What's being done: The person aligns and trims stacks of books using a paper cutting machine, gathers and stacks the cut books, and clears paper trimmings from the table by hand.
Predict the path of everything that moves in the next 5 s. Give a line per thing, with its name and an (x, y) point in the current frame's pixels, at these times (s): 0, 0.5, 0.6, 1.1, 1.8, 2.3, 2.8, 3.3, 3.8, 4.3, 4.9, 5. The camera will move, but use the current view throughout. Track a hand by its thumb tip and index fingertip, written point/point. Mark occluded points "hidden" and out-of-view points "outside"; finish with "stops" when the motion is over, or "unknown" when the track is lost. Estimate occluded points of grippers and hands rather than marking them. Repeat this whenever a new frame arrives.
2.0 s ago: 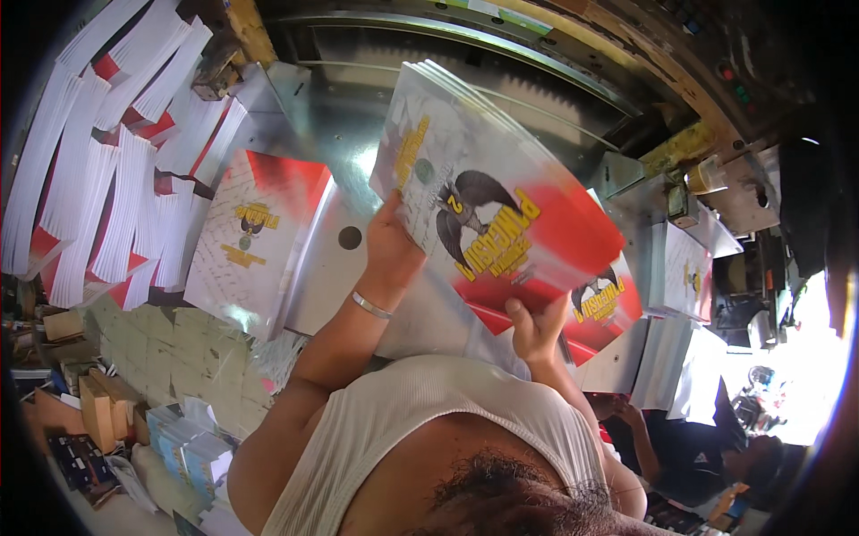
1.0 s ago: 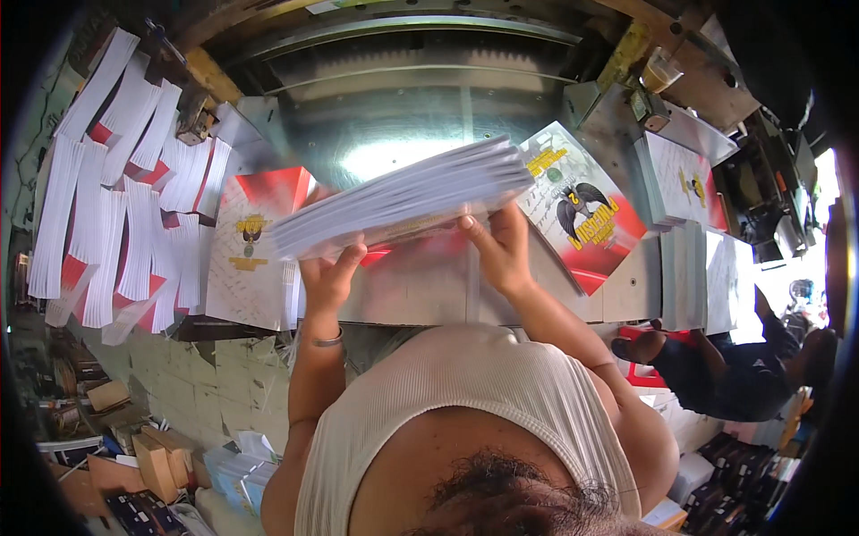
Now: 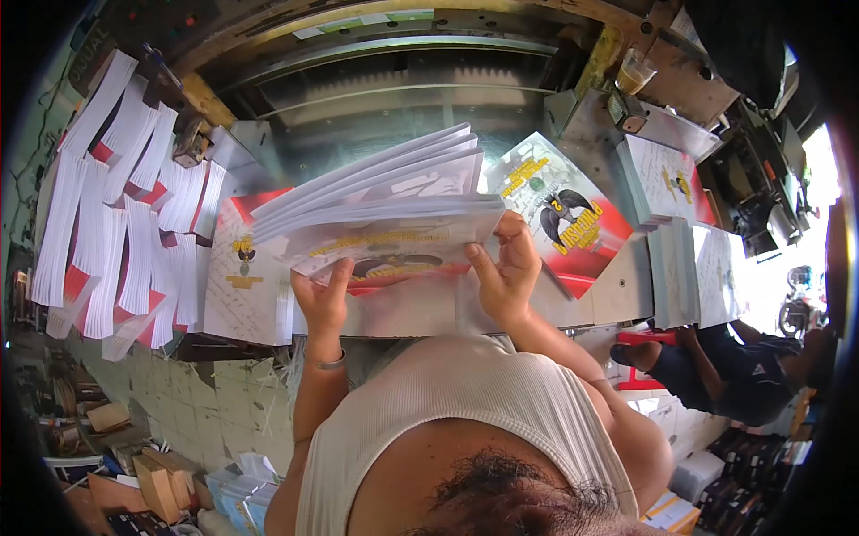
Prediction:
stack of red and white books: (383, 221) (385, 216) (385, 216) (386, 210) (427, 255) (415, 286) (407, 293) (424, 236) (434, 234) (419, 239) (446, 149) (447, 148)
left hand: (346, 260)/(324, 237) (338, 254)/(315, 228) (334, 255)/(311, 229) (334, 258)/(312, 229) (301, 305)/(225, 243) (338, 327)/(298, 270) (343, 332)/(312, 280) (272, 311)/(199, 234) (327, 311)/(317, 277) (327, 303)/(316, 271) (385, 114)/(386, 102) (391, 111)/(389, 100)
right hand: (471, 242)/(484, 222) (731, 196)/(736, 186) (715, 180)/(724, 176) (470, 189)/(459, 148) (509, 274)/(515, 231) (446, 298)/(413, 260) (399, 327)/(369, 301) (446, 283)/(445, 251) (439, 288)/(437, 262) (431, 250)/(376, 191) (497, 126)/(489, 118) (496, 125)/(488, 120)

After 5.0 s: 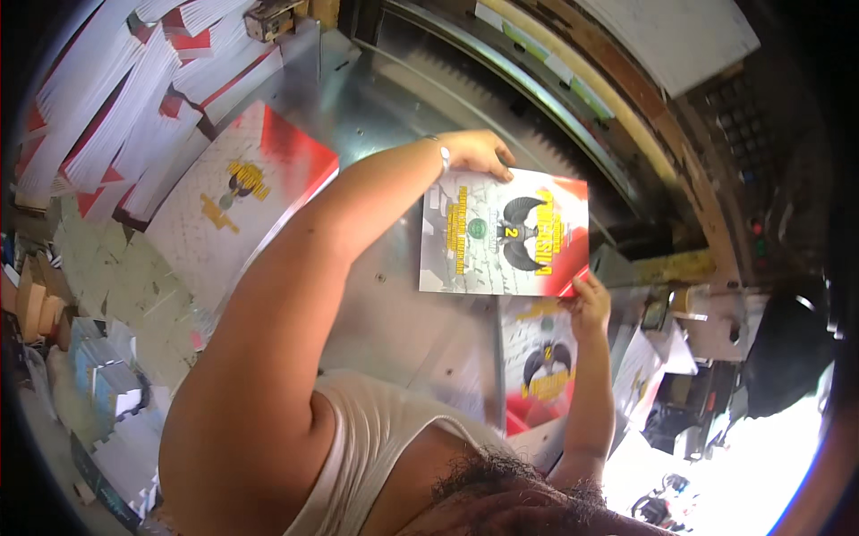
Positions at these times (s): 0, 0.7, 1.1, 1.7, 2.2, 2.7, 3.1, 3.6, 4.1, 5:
stack of red and white books: (505, 233) (459, 86) (464, 59) (441, 63) (449, 61) stops
stack of red and white books: (609, 464) (609, 464) (609, 464) (609, 464) (609, 464) (609, 464) (609, 464) (609, 462) (604, 476) (417, 303)
small stack of red and white books: (540, 362) (540, 362) (540, 362) (533, 308) (553, 354) (574, 394) stops
left hand: (506, 180)/(509, 162) (419, 83)/(386, 102) (414, 43)/(412, 59) (487, 85)/(486, 90) (533, 328)/(574, 301) (534, 361)/(566, 327) (509, 375)/(536, 350) (506, 381)/(530, 350) (500, 374)/(523, 344) (361, 359)/(378, 326)
right hand: (576, 277)/(572, 263) (490, 119)/(482, 121) (465, 78)/(460, 78) (518, 339)/(560, 313) (522, 427)/(555, 420) (592, 489)/(608, 503) (580, 483)/(597, 498) (593, 497)/(592, 492) (594, 509)/(599, 507) (549, 371)/(604, 344)

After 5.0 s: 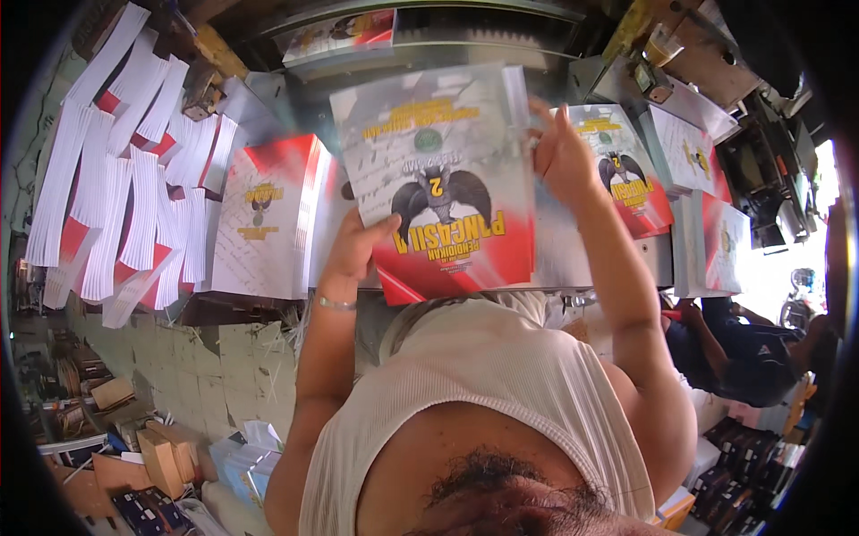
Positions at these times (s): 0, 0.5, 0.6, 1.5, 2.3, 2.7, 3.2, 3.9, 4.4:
stack of red and white books: (436, 181) (470, 173) (471, 167) (476, 175) (420, 170) (432, 166) (457, 168) (452, 189) (426, 196)
left hand: (397, 218)/(396, 190) (356, 280)/(327, 216) (360, 277)/(332, 211) (389, 263)/(365, 217) (393, 208)/(373, 178) (388, 217)/(373, 188) (339, 229)/(264, 176) (364, 220)/(342, 189) (376, 253)/(358, 222)
right hand: (530, 122)/(552, 75) (495, 225)/(516, 172) (496, 223)/(511, 177) (537, 224)/(559, 194) (576, 111)/(592, 100) (511, 142)/(529, 56) (564, 160)/(564, 123) (513, 195)/(524, 164) (445, 191)/(412, 143)

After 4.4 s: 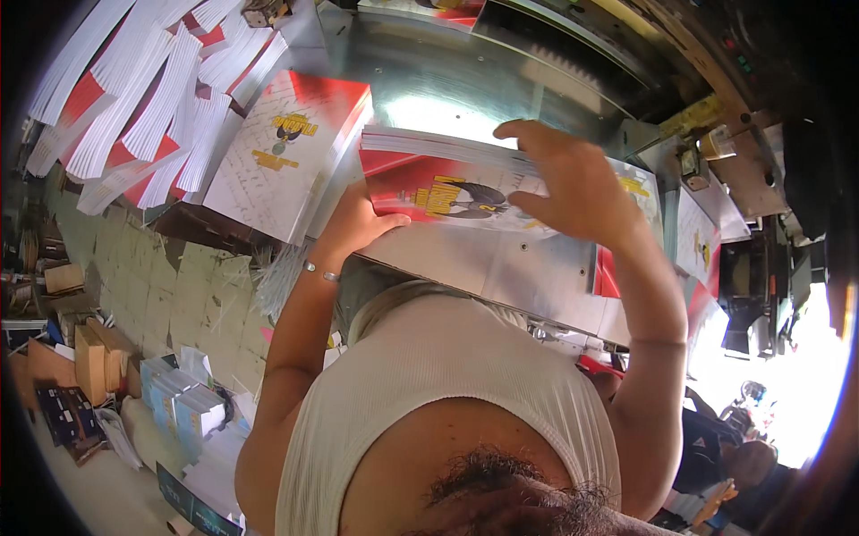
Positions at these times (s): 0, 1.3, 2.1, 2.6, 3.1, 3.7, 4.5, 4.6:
stack of red and white books: (463, 185) (523, 169) (526, 157) (498, 181) (546, 80) (590, 65) stops
left hand: (408, 220)/(402, 183) (416, 179)/(431, 139) (429, 125)/(437, 106) (453, 101)/(433, 76) (420, 113)/(409, 94) (446, 101)/(440, 84) (479, 79)/(460, 58) (468, 30)/(456, 32)
right hand: (522, 188)/(513, 132) (547, 221)/(562, 199) (570, 221)/(579, 201) (537, 203)/(530, 200) (567, 101)/(565, 102) (601, 67)/(599, 68) (612, 68)/(598, 68) unknown

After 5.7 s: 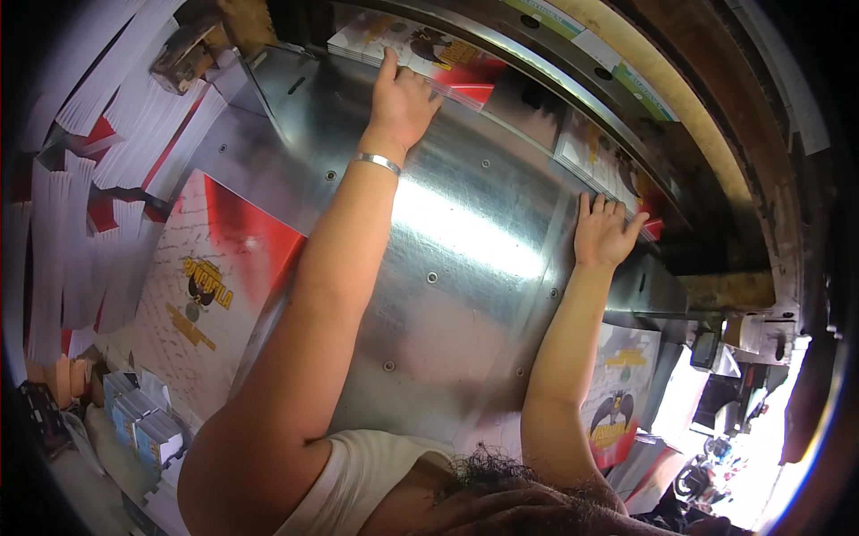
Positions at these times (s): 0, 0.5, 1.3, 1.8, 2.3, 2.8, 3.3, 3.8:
stack of red and white books: (416, 56) (410, 73) stops
stack of red and white books: (607, 167) (603, 188) (603, 190) (610, 194) (620, 213) stops
left hand: (389, 50)/(421, 60) (398, 50)/(421, 69) (402, 50)/(422, 68) (426, 51)/(443, 63) (386, 524)/(399, 499) (193, 431)/(212, 408) (223, 443)/(235, 428) (217, 431)/(236, 415)
right hand: (646, 214)/(616, 193) (643, 210)/(615, 186) (643, 209)/(619, 184) (653, 211)/(635, 189) (658, 252)/(653, 242) (411, 526)/(444, 504) (472, 531)/(477, 527) (474, 526)/(477, 514)

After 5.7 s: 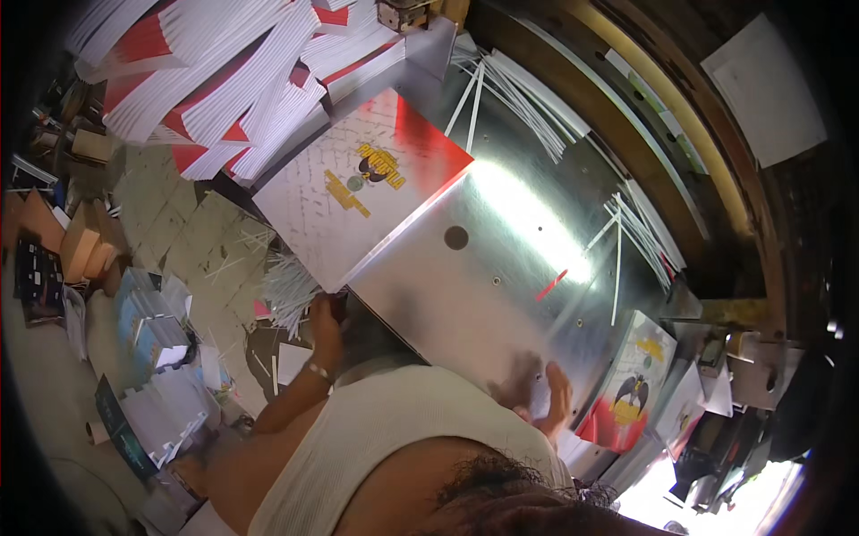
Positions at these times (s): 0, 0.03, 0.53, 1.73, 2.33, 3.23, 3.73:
bunch of white paper trimmings: (517, 105) (517, 105) (511, 96) (533, 103) (559, 201) hidden hidden
left hand: (329, 300)/(339, 297) (332, 307)/(338, 306) (424, 306)/(405, 311) (436, 314)/(420, 319) (456, 308)/(442, 314) (173, 247)/(184, 234) (171, 126)/(212, 108)
right hand: (519, 401)/(548, 369) (520, 391)/(550, 354) (456, 89)/(494, 65) (525, 111)/(552, 102) (558, 220)/(560, 215) (645, 241)/(661, 212) (648, 261)/(664, 232)

